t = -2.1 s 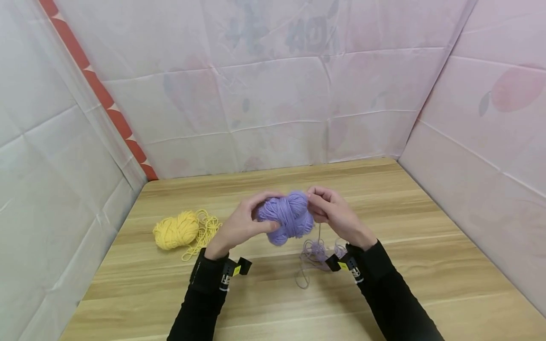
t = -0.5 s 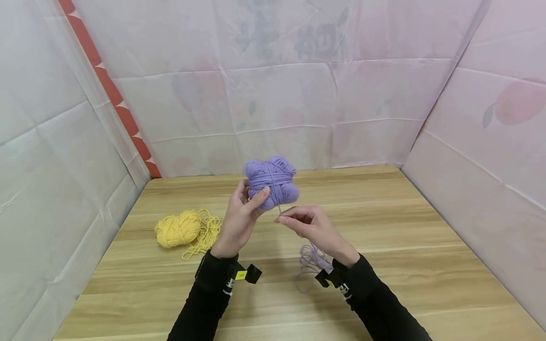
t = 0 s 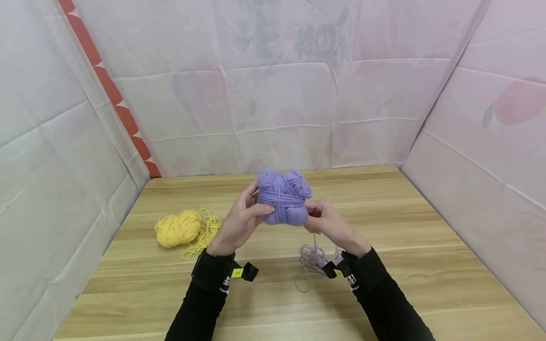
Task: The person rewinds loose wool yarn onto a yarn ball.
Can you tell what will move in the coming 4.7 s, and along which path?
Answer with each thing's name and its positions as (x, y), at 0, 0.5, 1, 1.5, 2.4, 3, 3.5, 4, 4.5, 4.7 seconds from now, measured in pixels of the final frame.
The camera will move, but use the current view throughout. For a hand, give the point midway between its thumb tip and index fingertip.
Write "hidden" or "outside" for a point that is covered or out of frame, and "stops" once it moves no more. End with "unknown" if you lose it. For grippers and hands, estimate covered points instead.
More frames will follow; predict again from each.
purple yarn ball: (283, 198) (291, 219) (283, 209) (275, 193) (281, 193) (293, 220) (290, 219) (282, 204) (277, 191) (276, 190)
left hand: (281, 193) (293, 216) (287, 210) (277, 191) (280, 191) (293, 219) (292, 221) (285, 205) (276, 191) (277, 190)
right hand: (309, 223) (315, 208) (315, 205) (299, 218) (303, 224) (313, 215) (317, 204) (309, 214) (297, 224) (295, 226)

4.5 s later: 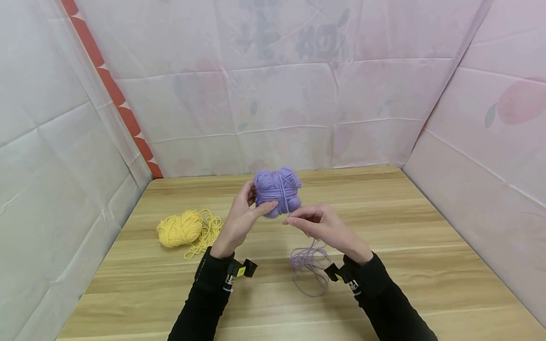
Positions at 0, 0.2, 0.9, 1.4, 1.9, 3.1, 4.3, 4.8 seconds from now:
purple yarn ball: (278, 191) (278, 190) (286, 200) (290, 207) (293, 220) (278, 190) (291, 206) (291, 218)
left hand: (278, 191) (278, 190) (286, 199) (289, 204) (296, 219) (278, 190) (291, 205) (294, 217)
right hand: (298, 224) (296, 226) (314, 224) (319, 213) (325, 199) (295, 226) (319, 206) (319, 200)

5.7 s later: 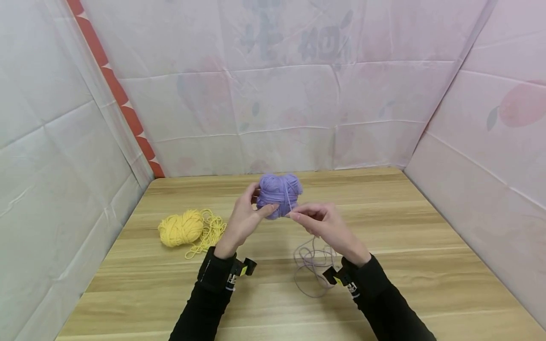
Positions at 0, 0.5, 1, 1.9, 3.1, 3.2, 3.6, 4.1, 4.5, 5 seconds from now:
purple yarn ball: (279, 194) (277, 188) (282, 191) (295, 210) (282, 197) (280, 193) (279, 187) (287, 195) (297, 210) (296, 217)
left hand: (281, 196) (277, 188) (281, 190) (295, 210) (284, 197) (281, 193) (279, 186) (284, 191) (296, 208) (298, 217)
right hand: (301, 218) (293, 224) (305, 218) (320, 211) (307, 216) (304, 219) (297, 223) (312, 221) (322, 211) (324, 200)

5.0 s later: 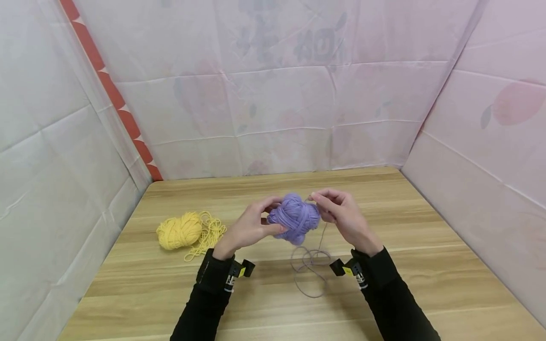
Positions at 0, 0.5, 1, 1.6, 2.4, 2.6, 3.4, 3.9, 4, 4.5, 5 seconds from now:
purple yarn ball: (293, 218) (284, 204) (275, 189) (277, 186) (298, 212) (298, 217) (284, 202) (278, 190) (277, 189) (280, 188) (291, 203)
left hand: (296, 218) (288, 204) (276, 189) (275, 186) (297, 211) (299, 215) (286, 202) (279, 192) (278, 190) (278, 188) (289, 203)
right hand: (321, 200) (311, 209) (297, 224) (299, 220) (321, 212) (320, 202) (312, 208) (298, 220) (296, 222) (299, 218) (321, 216)

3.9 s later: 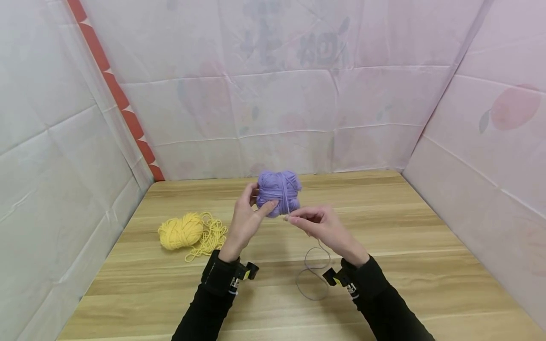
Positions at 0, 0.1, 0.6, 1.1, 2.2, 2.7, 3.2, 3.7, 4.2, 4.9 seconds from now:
purple yarn ball: (279, 192) (279, 191) (281, 190) (292, 205) (285, 201) (280, 191) (286, 195) (298, 219) (292, 213) (280, 192)
left hand: (280, 194) (279, 192) (279, 190) (290, 205) (287, 201) (281, 191) (282, 193) (299, 216) (294, 211) (280, 190)
right hand: (299, 222) (297, 224) (300, 220) (321, 218) (308, 214) (295, 226) (312, 221) (319, 208) (319, 204) (296, 222)

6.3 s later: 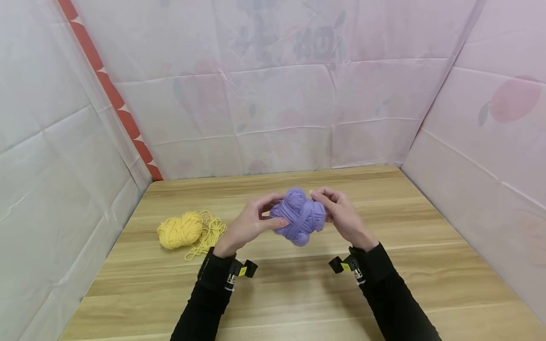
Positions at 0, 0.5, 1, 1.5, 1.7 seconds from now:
purple yarn ball: (298, 215) (291, 206) (286, 194) (295, 194) (303, 191)
left hand: (299, 212) (293, 205) (288, 194) (295, 194) (293, 194)
right hand: (321, 199) (320, 200) (312, 205) (309, 189) (317, 187)

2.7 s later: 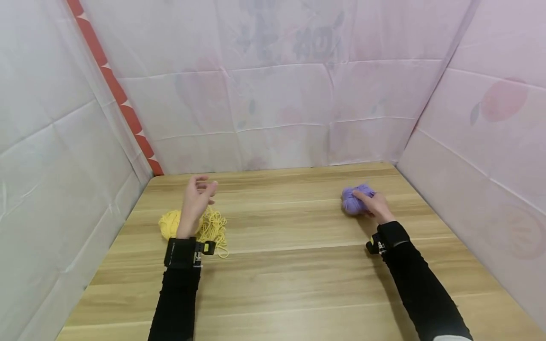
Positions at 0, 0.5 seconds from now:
left hand: (217, 180) (186, 202)

